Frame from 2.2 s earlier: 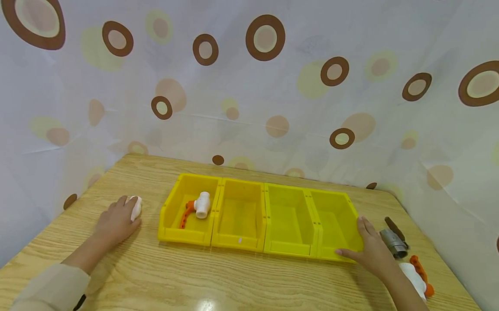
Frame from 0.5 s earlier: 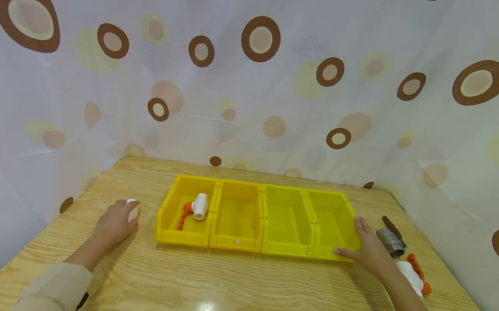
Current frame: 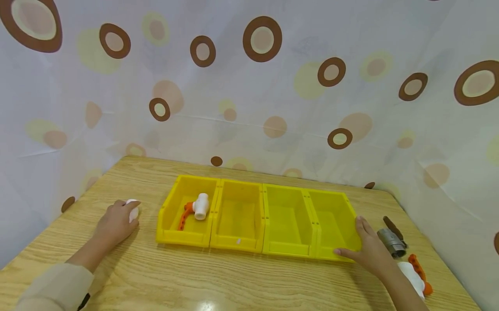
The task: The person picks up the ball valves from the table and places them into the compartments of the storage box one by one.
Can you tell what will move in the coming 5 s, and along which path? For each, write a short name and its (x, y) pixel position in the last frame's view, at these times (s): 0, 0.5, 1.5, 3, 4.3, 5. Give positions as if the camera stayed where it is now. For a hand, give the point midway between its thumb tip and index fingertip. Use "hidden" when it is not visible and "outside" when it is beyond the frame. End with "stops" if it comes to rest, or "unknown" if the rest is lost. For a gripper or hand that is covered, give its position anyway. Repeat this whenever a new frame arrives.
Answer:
white plastic ball valve with orange handle: (133, 210) (133, 206) (137, 200) (156, 193) (184, 194) (202, 195)
left hand: (148, 210) (148, 206) (154, 199) (171, 191) (199, 192) (215, 193)

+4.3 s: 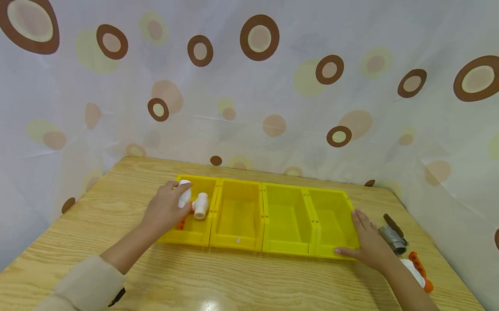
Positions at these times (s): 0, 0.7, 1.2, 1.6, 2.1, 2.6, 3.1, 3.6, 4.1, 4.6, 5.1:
white plastic ball valve with orange handle: (183, 194) (201, 194) (209, 194) (219, 193) (229, 193) (239, 192) (245, 196) (246, 200) (245, 203) stops
left hand: (198, 192) (215, 192) (223, 193) (232, 193) (242, 191) (251, 189) (256, 195) (258, 198) (258, 202) (257, 207) (256, 209)

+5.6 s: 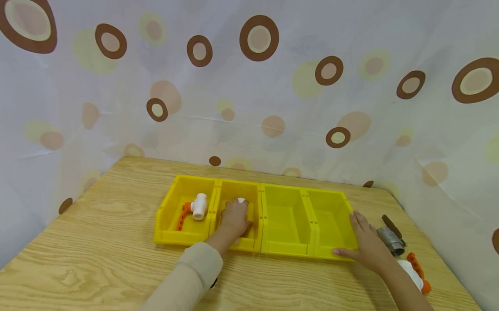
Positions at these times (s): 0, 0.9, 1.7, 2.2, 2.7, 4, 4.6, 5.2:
left hand: (256, 212) (259, 204) (258, 207) (247, 208) (236, 207) (206, 208) (198, 211) (194, 213)

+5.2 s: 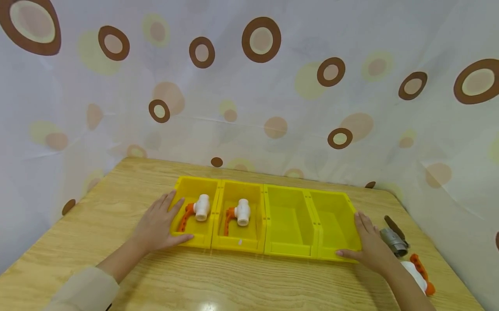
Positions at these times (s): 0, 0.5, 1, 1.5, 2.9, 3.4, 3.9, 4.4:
gray metal ball valve with dark handle: (395, 239) (395, 239) (395, 239) (395, 239) (392, 238) (391, 238) (388, 237) (385, 236)
right hand: (348, 228) (349, 229) (348, 230) (375, 216) (390, 234) (387, 236) (385, 235) (383, 234)

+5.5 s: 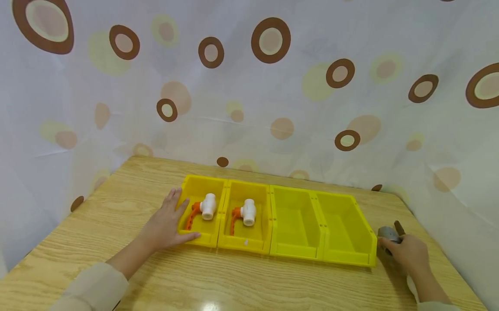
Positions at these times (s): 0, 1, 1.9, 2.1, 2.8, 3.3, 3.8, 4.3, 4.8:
gray metal ball valve with dark handle: (391, 237) (386, 223) (380, 218) (373, 218) (353, 221) (342, 221) (330, 222) (320, 221) (309, 220)
right hand: (387, 238) (385, 223) (378, 219) (371, 218) (352, 221) (341, 220) (329, 220) (319, 218) (309, 218)

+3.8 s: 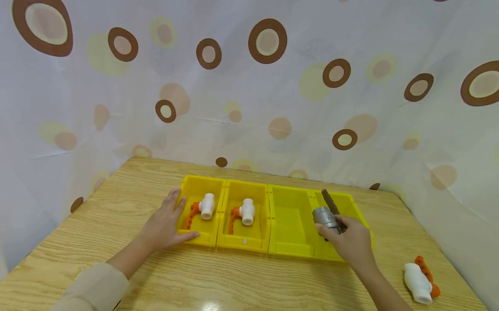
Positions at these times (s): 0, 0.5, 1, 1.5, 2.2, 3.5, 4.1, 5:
gray metal ball valve with dark handle: (327, 220) (318, 219) (307, 219) (297, 220) (292, 221) (287, 223) (286, 225) (286, 227)
right hand: (327, 218) (317, 217) (307, 216) (298, 218) (290, 220) (288, 226) (287, 229) (289, 231)

